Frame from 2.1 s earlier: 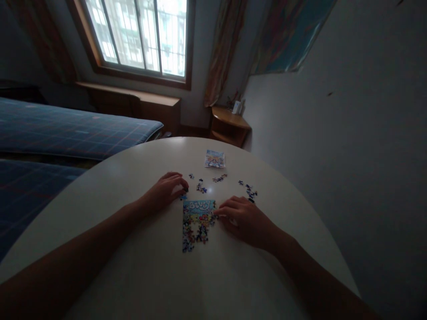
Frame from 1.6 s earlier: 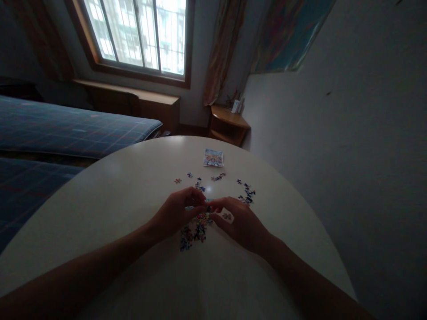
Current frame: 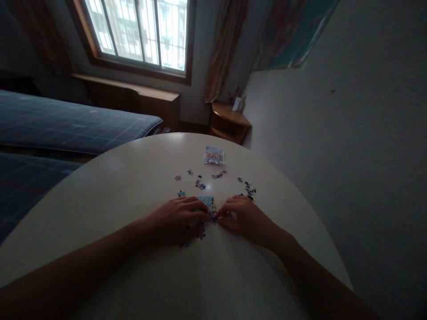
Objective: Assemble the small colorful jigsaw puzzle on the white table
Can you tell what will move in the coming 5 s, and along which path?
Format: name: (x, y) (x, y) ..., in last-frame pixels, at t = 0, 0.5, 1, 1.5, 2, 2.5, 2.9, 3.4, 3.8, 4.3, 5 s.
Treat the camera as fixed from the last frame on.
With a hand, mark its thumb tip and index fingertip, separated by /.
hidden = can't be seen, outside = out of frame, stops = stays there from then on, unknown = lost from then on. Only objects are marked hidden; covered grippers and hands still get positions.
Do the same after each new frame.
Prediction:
reddish multicolored puzzle piece: (214, 176) (214, 176) (214, 176) (214, 176) (214, 176) (214, 176) (214, 176) (223, 186) (229, 197) hidden hidden
left hand: (202, 227)/(211, 223) (206, 237)/(217, 222) (206, 236)/(216, 221) (206, 239)/(219, 223) (208, 240)/(222, 221) (207, 238)/(220, 221) (205, 232)/(215, 217) (203, 230)/(214, 216) (196, 222)/(209, 207) (195, 219)/(208, 205) (177, 199)/(184, 192)
right hand: (220, 221)/(217, 219) (222, 219)/(217, 221) (231, 220)/(224, 212) (237, 194)/(235, 189) (229, 194)/(230, 179) (219, 193)/(219, 180) (226, 193)/(223, 189) (227, 194)/(220, 182) (235, 202)/(224, 191) (225, 204)/(221, 197) (228, 210)/(230, 208)

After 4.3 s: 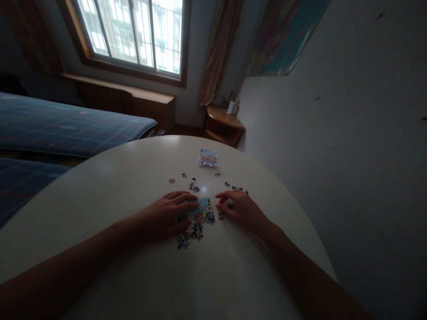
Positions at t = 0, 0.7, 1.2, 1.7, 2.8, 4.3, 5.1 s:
orange multicolored puzzle piece: (221, 216) (221, 216) (221, 216) (221, 216) (212, 225) (202, 222) (201, 226)
left hand: (189, 221)/(202, 207) (171, 202)/(178, 195) (171, 198)/(177, 199) stops
right hand: (219, 205)/(215, 199) (221, 212)/(223, 209) (223, 208)/(222, 205) (227, 210)/(223, 208) (216, 226)/(213, 226) (206, 229)/(200, 224) (205, 235)/(203, 234)

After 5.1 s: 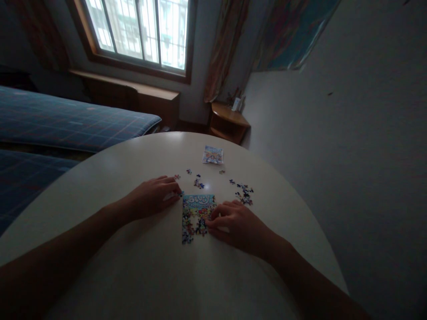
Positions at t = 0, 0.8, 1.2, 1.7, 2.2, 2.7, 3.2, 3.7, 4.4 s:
pink puzzle piece: (177, 176) (177, 177) (175, 186) (190, 206) (199, 216) (200, 217) (197, 215) (193, 217) (193, 217)
left hand: (178, 196)/(179, 196) (176, 177)/(177, 178) (174, 188)/(173, 188) (188, 206)/(189, 208) (196, 220)/(196, 224) (195, 218)/(194, 225) (189, 231)/(197, 209) (190, 231)/(195, 214) (190, 231)/(194, 214)
right hand: (210, 231)/(208, 231) (235, 195)/(232, 197) (223, 205)/(221, 206) (213, 214)/(211, 215) (208, 219)/(207, 220) (208, 220)/(207, 221) (196, 226)/(194, 220) (198, 228)/(191, 227) (195, 231)/(189, 219)

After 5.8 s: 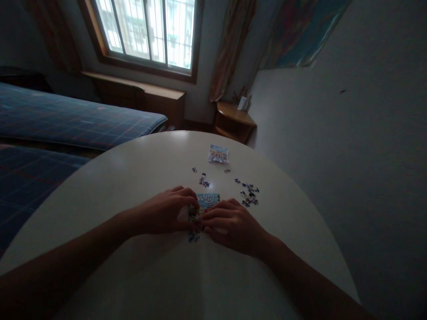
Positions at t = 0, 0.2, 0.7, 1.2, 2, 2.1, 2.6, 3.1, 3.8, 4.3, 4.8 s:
reddish multicolored puzzle piece: (234, 206) (234, 206) (234, 206) (234, 206) (234, 209) (234, 210) (230, 209) (216, 207) (227, 205) (223, 216) (221, 217)
left hand: (196, 228)/(200, 212) (197, 224)/(199, 212) (195, 216)/(200, 211) (192, 207)/(200, 201) (194, 207)/(202, 203) (194, 207)/(202, 203) (194, 207)/(201, 203) (211, 211)/(216, 206) (210, 234)/(223, 224) (210, 225)/(218, 218) (209, 227)/(218, 219)
right hand: (206, 228)/(202, 227) (234, 195)/(231, 193) (240, 198)/(239, 183) (252, 192)/(248, 191) (238, 211)/(236, 209) (238, 212)/(237, 210) (234, 212)/(232, 209) (216, 210)/(216, 210) (229, 208)/(226, 200) (223, 223)/(226, 217) (222, 223)/(223, 215)

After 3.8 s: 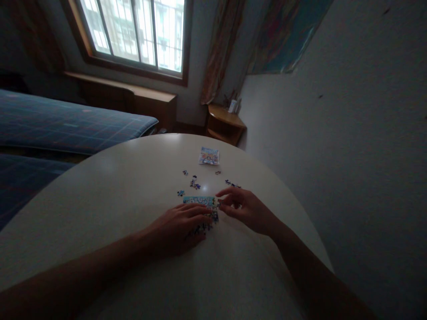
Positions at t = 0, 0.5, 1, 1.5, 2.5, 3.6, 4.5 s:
reddish multicolored puzzle piece: (218, 204) (215, 216) (213, 217) (214, 217) hidden hidden hidden
left hand: (203, 235)/(215, 223) (202, 226)/(210, 218) (201, 227)/(210, 219) (203, 234)/(216, 218) (204, 251)/(223, 232) (202, 229)/(212, 223) (195, 217)/(203, 212)
right hand: (219, 207)/(217, 200) (215, 222)/(217, 217) (213, 222)/(215, 215) (216, 217)/(217, 217) (241, 200)/(237, 198) (239, 199)/(238, 198) (245, 202)/(245, 203)

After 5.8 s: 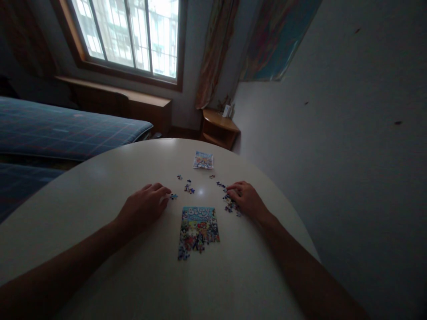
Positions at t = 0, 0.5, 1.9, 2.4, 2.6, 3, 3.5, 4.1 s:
pale multicolored puzzle piece: (212, 176) (212, 176) (212, 176) (206, 181) (202, 182) (195, 202) (195, 208) (194, 208)
left hand: (166, 197)/(170, 195) (171, 197)/(172, 199) (178, 199)/(180, 198) (178, 198)/(181, 197) (178, 197)/(181, 196) (190, 206)/(194, 202) (191, 208)/(193, 212) (188, 208)/(190, 214)
right hand: (228, 191)/(226, 190) (228, 192)/(229, 191) (214, 177)/(212, 174) (209, 184)/(208, 181) (204, 187)/(202, 186) (196, 207)/(195, 199) (197, 207)/(199, 211) (200, 215)/(198, 205)

